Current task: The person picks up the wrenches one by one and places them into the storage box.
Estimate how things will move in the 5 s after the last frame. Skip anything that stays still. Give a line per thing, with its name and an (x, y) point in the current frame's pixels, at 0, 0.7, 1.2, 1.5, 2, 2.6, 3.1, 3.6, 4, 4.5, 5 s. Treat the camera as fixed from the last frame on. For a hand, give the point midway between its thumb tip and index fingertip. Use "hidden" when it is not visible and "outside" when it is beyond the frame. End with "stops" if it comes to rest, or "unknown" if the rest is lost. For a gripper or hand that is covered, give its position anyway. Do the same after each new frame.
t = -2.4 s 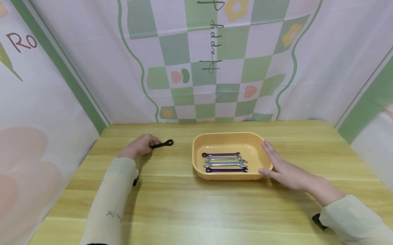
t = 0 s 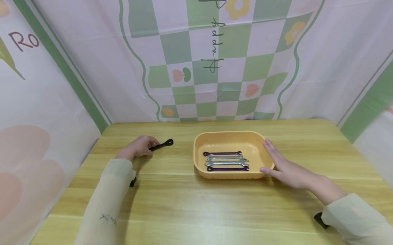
black wrench: (158, 146) (161, 145) (163, 144) (163, 144) (166, 142) (173, 140) (179, 139) (189, 141) (195, 140) (202, 140) (210, 142)
left hand: (163, 150) (165, 147) (167, 146) (167, 146) (170, 144) (176, 141) (182, 141) (191, 142) (197, 142) (204, 142) (211, 143)

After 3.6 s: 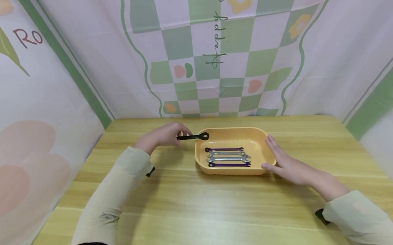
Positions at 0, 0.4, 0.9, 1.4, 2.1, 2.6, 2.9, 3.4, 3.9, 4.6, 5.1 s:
black wrench: (190, 137) (197, 137) (204, 137) (212, 138) (221, 141) (230, 142) (236, 144) (240, 146) (240, 145) (238, 144) (236, 143)
left hand: (193, 139) (199, 138) (205, 138) (213, 139) (224, 143) (231, 143) (238, 145) (241, 147) (242, 147) stops

